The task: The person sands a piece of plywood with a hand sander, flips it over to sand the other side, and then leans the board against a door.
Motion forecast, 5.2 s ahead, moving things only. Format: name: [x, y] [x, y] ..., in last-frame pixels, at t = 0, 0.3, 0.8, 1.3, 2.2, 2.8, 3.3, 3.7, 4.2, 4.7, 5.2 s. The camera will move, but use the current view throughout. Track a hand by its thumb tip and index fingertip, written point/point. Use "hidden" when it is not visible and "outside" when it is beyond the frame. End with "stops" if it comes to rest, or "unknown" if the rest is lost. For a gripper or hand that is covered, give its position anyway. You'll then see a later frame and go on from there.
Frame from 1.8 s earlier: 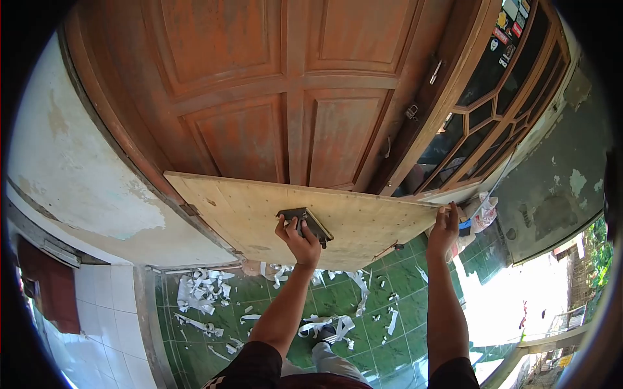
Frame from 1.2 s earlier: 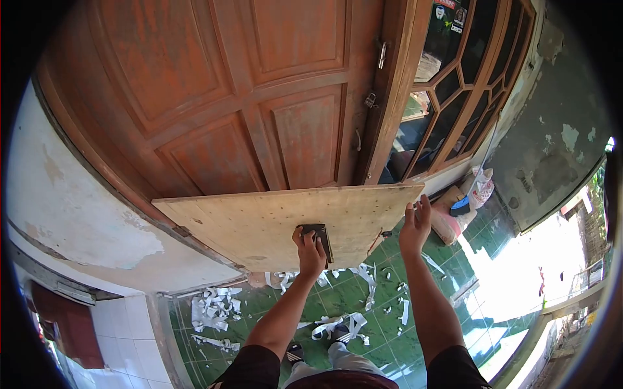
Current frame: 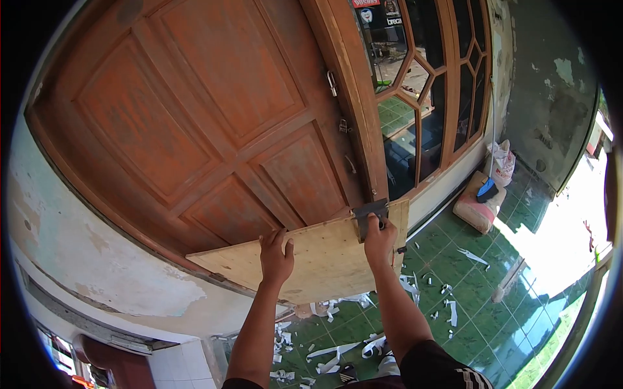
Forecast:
dark hand sander: [372, 218] [381, 234] [396, 208] [384, 213] [368, 245] [381, 250] [388, 250] [389, 247] [374, 259] [344, 268] [329, 274]
plywood board: [310, 261] [314, 255] [320, 252] [315, 250] [319, 228] [317, 226] [317, 224] [314, 225] [313, 231] [296, 235] [296, 235]
left hand: [290, 241]/[285, 231] [287, 237]/[284, 228] [286, 233]/[285, 227] [285, 231]/[284, 224] [264, 235]/[249, 227] [261, 231]/[250, 222] [260, 230]/[250, 221] [262, 230]/[249, 222] [269, 239]/[255, 231] [309, 298]/[306, 295] [349, 327]/[347, 321]
right hand: [368, 217]/[368, 227] [381, 227]/[380, 232] [401, 203]/[397, 214] [387, 209]/[382, 219] [369, 242]/[369, 246] [383, 246]/[384, 248] [390, 246]/[391, 247] [391, 243]/[392, 243] [376, 254]/[375, 257] [345, 261]/[345, 267] [329, 265]/[330, 271]

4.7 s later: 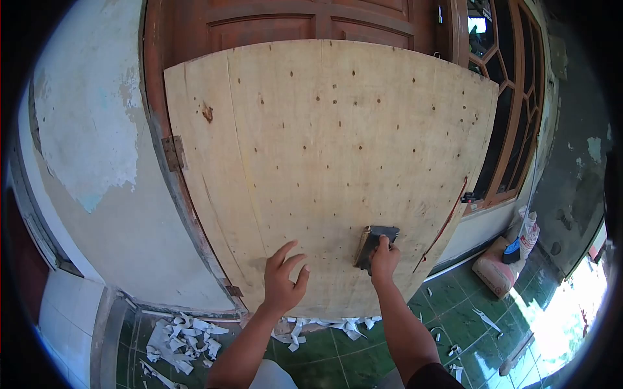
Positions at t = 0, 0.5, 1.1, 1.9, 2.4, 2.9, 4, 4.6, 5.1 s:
dark hand sander: [376, 247] [345, 254] [313, 242] [300, 244] [264, 241] [250, 246] [252, 258] stops
left hand: [306, 268]/[303, 258] [334, 363]/[333, 353] [309, 308]/[302, 291] [313, 254]/[302, 233] [274, 248]/[259, 234] [257, 246]/[245, 233] [263, 266]/[250, 253] stops
right hand: [383, 234]/[377, 247] [351, 236]/[347, 249] [316, 227]/[312, 235] [310, 240]/[305, 244] [332, 384]/[335, 380] [342, 383]/[343, 378] [229, 213]/[229, 214] stops

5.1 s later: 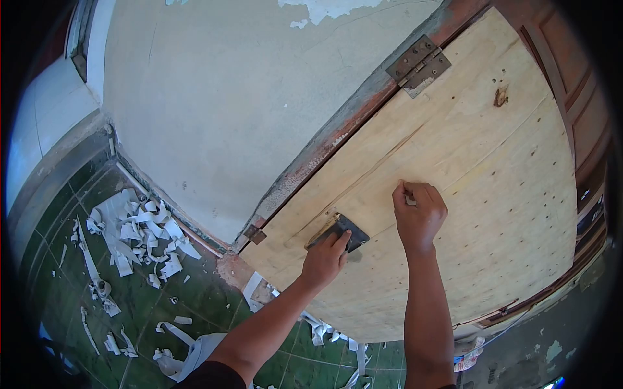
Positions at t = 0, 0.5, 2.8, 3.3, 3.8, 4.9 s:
dark hand sander: [340, 236] [338, 237] hidden hidden [461, 142] [382, 283]

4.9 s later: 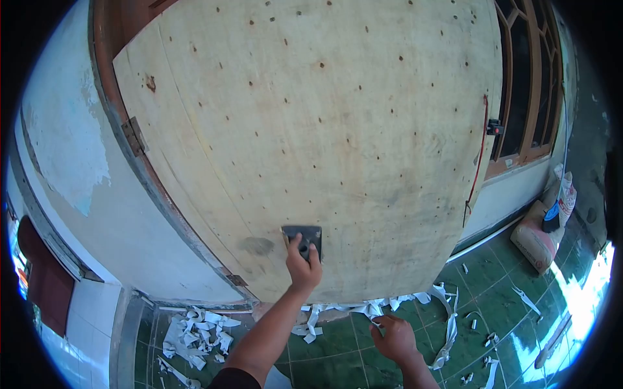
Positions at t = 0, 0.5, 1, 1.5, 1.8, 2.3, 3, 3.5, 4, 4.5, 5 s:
dark hand sander: [303, 245] [321, 139] [376, 190] [380, 248] [407, 140] [404, 215] [413, 215] [358, 269] [290, 214] [208, 196] [254, 276]
left hand: [312, 247]/[297, 235] [337, 135]/[318, 121] [388, 190]/[374, 173] [395, 257]/[394, 240] [423, 147]/[413, 128] [418, 224]/[416, 206] [427, 224]/[426, 207] [372, 278]/[375, 262] [297, 211]/[282, 203] [209, 184]/[199, 181] [259, 276]/[251, 270]
right hand: [373, 328]/[375, 323] [354, 333]/[356, 328] [327, 362]/[327, 360] [324, 372]/[324, 368] [327, 369]/[327, 366] [328, 371]/[327, 369] [329, 369]/[327, 368] [326, 370]/[327, 365] [331, 369]/[335, 362] [329, 371]/[332, 361] [327, 378]/[330, 369]

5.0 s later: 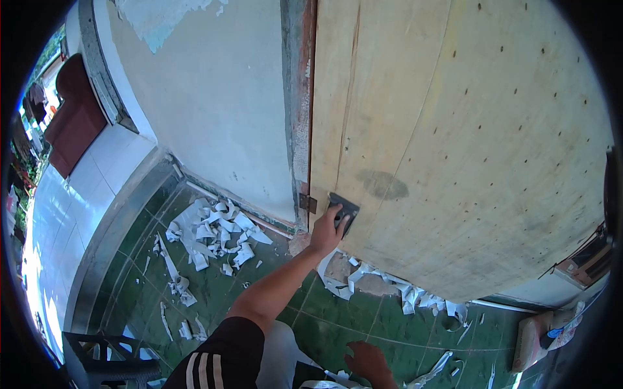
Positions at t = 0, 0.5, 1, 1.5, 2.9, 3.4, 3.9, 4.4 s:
dark hand sander: [339, 215] [324, 216] [345, 189] [412, 153] [485, 240] [440, 275] [492, 272] [472, 288]
left hand: [346, 218]/[339, 206] [333, 220]/[325, 209] [353, 191]/[342, 180] [425, 159]/[414, 140] [490, 246]/[491, 233] [445, 285]/[454, 279] [495, 285]/[502, 280] [475, 297]/[479, 296]
right hand: [345, 361]/[350, 351] [346, 358]/[348, 349] [342, 363]/[347, 355] [337, 360]/[343, 354] [340, 361]/[339, 360] [327, 360]/[330, 347] [335, 358]/[333, 353] [344, 362]/[342, 354]

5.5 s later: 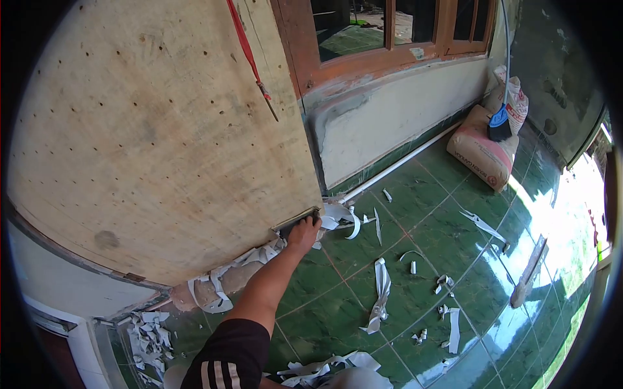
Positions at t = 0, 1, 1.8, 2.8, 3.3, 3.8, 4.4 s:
dark hand sander: [298, 225] [184, 216] [87, 249] [180, 299] [192, 315] [161, 318] hidden
left hand: [310, 232]/[316, 221] [197, 233]/[185, 206] [94, 256]/[80, 242] [185, 308]/[176, 290] [207, 322]/[194, 303] [160, 331]/[153, 312] [153, 323]/[151, 312]

